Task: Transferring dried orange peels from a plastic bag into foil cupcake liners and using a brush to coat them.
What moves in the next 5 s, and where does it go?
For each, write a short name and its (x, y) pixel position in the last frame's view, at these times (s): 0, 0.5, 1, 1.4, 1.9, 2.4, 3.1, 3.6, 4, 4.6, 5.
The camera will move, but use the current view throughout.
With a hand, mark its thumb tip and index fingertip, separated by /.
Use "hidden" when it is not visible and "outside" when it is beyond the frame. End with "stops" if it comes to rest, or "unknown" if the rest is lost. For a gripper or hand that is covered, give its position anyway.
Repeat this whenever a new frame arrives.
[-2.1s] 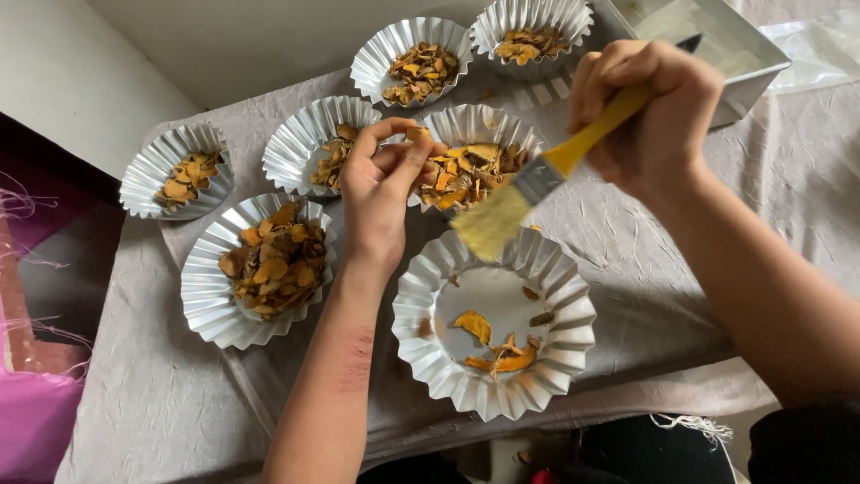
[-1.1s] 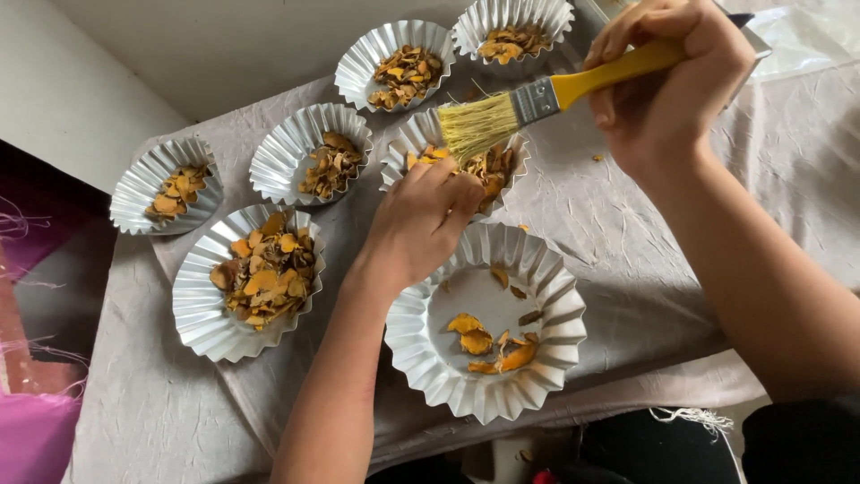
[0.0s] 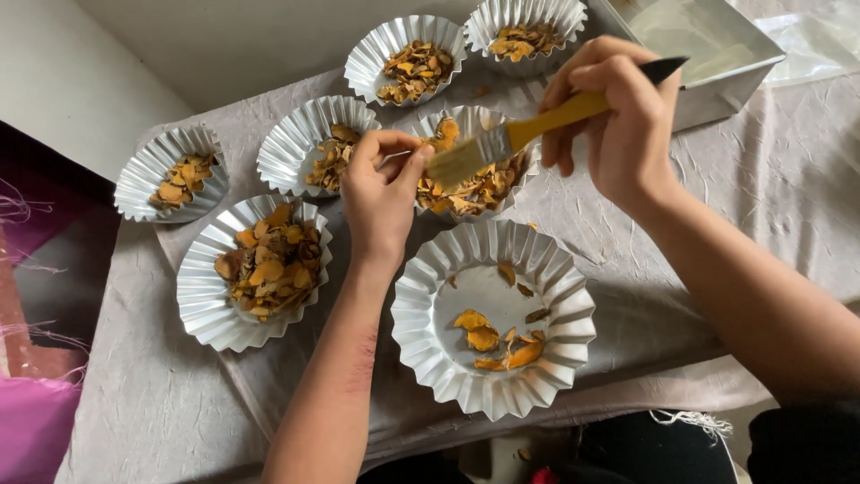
yellow-handled paintbrush: (548, 121) (549, 123) (561, 92) (606, 46) (595, 64) (576, 86) (556, 141) (616, 66) (611, 78) (601, 85) (597, 88)
curved dried orange peel piece: (445, 134) (438, 129) (476, 174) (513, 217) (486, 276) stops
left hand: (427, 152)/(419, 145) (420, 149)/(409, 131) (428, 154)/(420, 133) (485, 209)/(489, 202) (477, 186)/(467, 204) (445, 170)/(443, 158) (433, 161)/(431, 149) (464, 176)/(472, 181) (494, 172)/(463, 214) (490, 178)/(469, 215) (475, 178)/(474, 192)
right hand: (579, 85)/(556, 107) (582, 78)/(566, 110) (601, 62)/(587, 87) (650, 20)/(624, 43) (630, 33)/(601, 63) (611, 52)/(594, 77) (581, 90)/(570, 121) (673, 23)/(620, 50) (659, 31)/(606, 67) (647, 39)/(599, 71) (643, 40)/(595, 74)

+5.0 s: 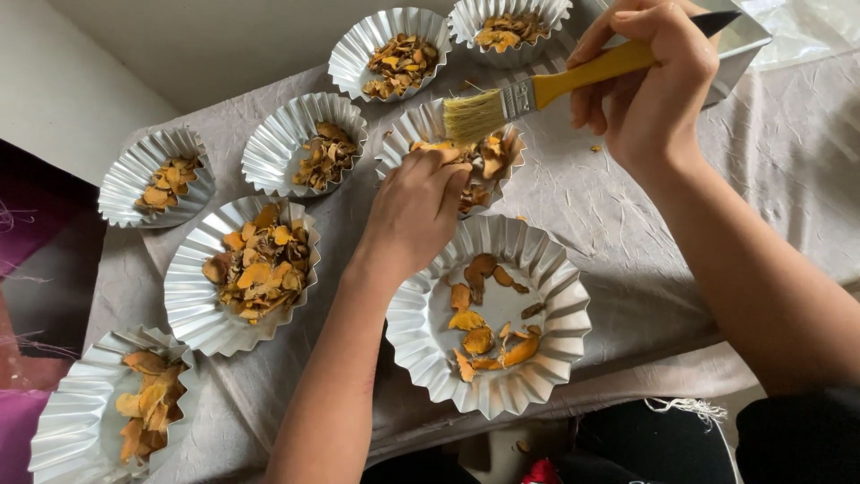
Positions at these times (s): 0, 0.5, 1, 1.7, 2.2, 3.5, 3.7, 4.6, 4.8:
yellow-handled paintbrush: (580, 77) (576, 75) (561, 85) (549, 103) (556, 105) (595, 91) (590, 103) (562, 69) (550, 94)
broad brownish dried peel piece: hidden (433, 121) (416, 123) (410, 122) (412, 120) (484, 264) stops
oval brownish dried peel piece: hidden hidden hidden hidden hidden (431, 137) (429, 166) (485, 321) (485, 321)
left hand: (462, 172)/(463, 186) (413, 139)/(421, 118) (415, 144)/(404, 136) (412, 146)/(416, 129) (415, 144)/(419, 134) (432, 163)/(436, 162) (423, 188)/(424, 195) (411, 149)/(427, 135) (419, 159)/(426, 136)
right hand: (625, 26)/(578, 62) (622, 27)/(580, 62) (601, 37)/(563, 71) (586, 53)/(565, 93) (595, 51)/(575, 88) (678, 12)/(639, 53) (644, 23)/(619, 65) (613, 23)/(575, 59) (592, 38)/(560, 79)

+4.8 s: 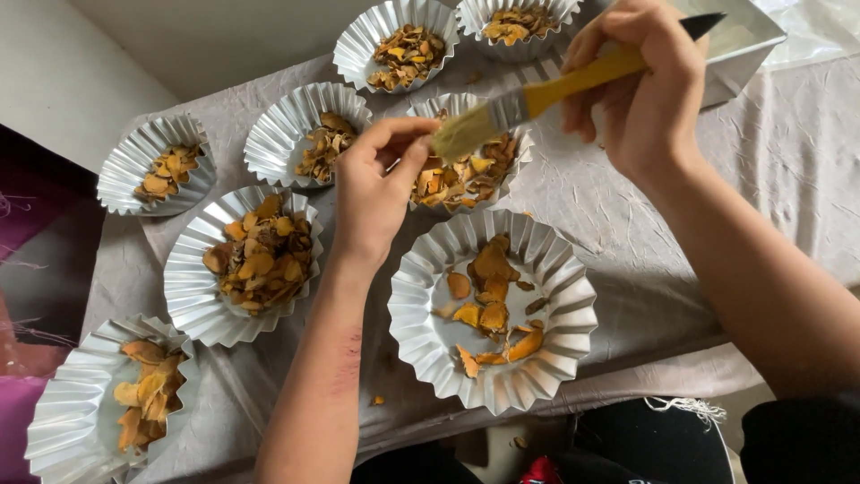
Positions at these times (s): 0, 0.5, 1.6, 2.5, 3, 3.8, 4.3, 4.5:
yellow-handled paintbrush: (567, 85) (574, 65) (627, 47) (553, 100) (547, 115) (585, 69) (570, 122) (575, 118)
left hand: (429, 150)/(436, 126) (422, 139)/(428, 112) (415, 128)/(432, 138) (453, 189)/(464, 155) (456, 180)/(451, 192) (450, 161)/(444, 140) (417, 173)/(452, 173) (438, 210)/(464, 168)
right hand: (614, 26)/(578, 69) (639, 12)/(591, 50) outside/(681, 11) (577, 61)/(558, 83) (556, 76)/(551, 100) (664, 30)/(608, 48) (617, 53)/(593, 90) (620, 52)/(598, 87)

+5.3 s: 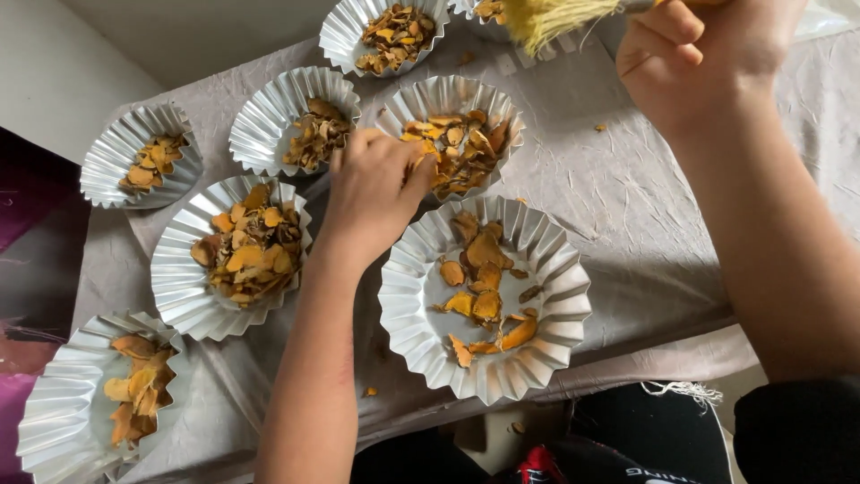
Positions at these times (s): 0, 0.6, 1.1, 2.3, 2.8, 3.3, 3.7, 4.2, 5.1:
yellow-handled paintbrush: (645, 4) (546, 68) (563, 66) (604, 35) (559, 58) (598, 69) (615, 33) (592, 51) (581, 61)
small fluted foil cup of peels: (450, 138) (450, 138) (450, 138) (450, 138) (450, 138) (450, 138) (450, 138) (452, 157) (455, 161)
left hand: (434, 157)/(426, 155) (408, 123)/(402, 102) (411, 125)/(420, 112) (450, 158)/(420, 205) (419, 128)/(404, 92) (419, 140)/(425, 100) (451, 167)/(451, 173) (457, 203)/(457, 194) (450, 214)/(452, 168)
right hand: outside (595, 14)/(565, 46) (625, 12)/(595, 38) outside (618, 4)/(577, 43) outside/(627, 31) outside outside/(650, 5) (668, 5)/(622, 23)

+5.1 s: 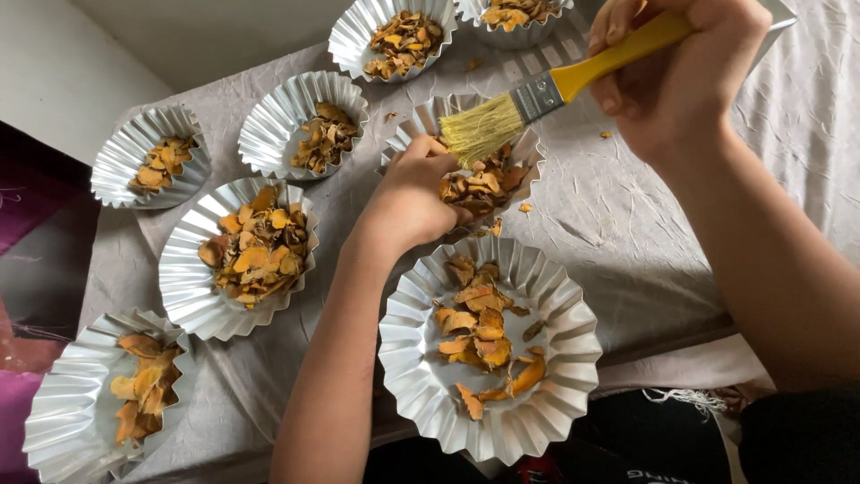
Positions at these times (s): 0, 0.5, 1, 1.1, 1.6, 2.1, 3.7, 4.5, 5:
yellow-handled paintbrush: (589, 71) (808, 161) (656, 408) (668, 383) outside (538, 90) outside (646, 48) (647, 47)
large fluted foil cup: (489, 348) (489, 348) (472, 322) (472, 307) stops
small fluted foil cup of peels: (464, 167) (415, 135) (431, 144) (432, 145) (442, 146) stops
left hand: (457, 219)/(460, 174) (412, 174)/(423, 145) (433, 166)/(446, 140) (429, 162)/(442, 138) (420, 133)/(417, 113) (420, 127)/(421, 122) (450, 195)/(465, 180) (469, 147)/(486, 143) (366, 98)/(380, 75)
right hand: (674, 19)/(629, 35) (707, 54)/(728, 126) (602, 432)/(547, 402) (611, 398)/(563, 370) outside outside/(535, 72) outside outside unknown

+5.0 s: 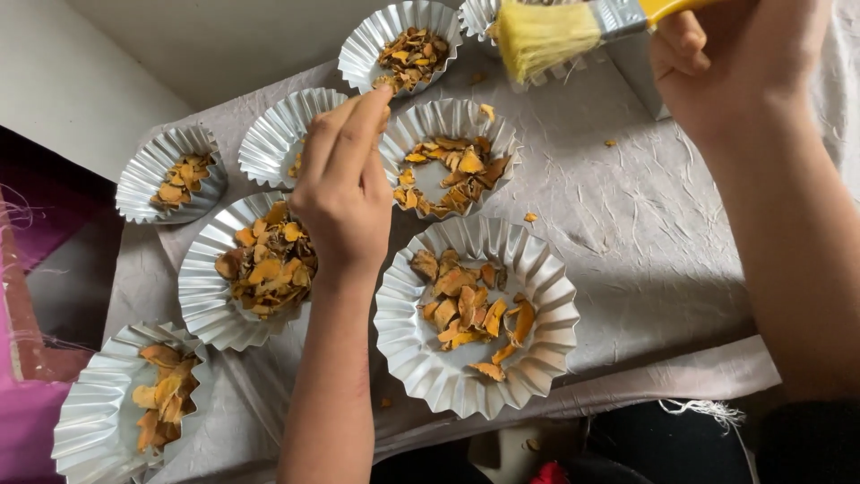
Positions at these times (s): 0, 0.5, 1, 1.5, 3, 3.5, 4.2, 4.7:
yellow-handled paintbrush: (641, 60) (642, 59) (544, 115) (536, 128) (562, 129) (612, 82) (619, 90) (609, 99)
left hand: (369, 116)/(380, 95) (401, 122)/(395, 99) (382, 150)/(363, 156) (425, 131)/(414, 114) (427, 168)/(450, 150) (430, 218)/(465, 225) (442, 208)/(460, 191) (452, 201)/(453, 192)

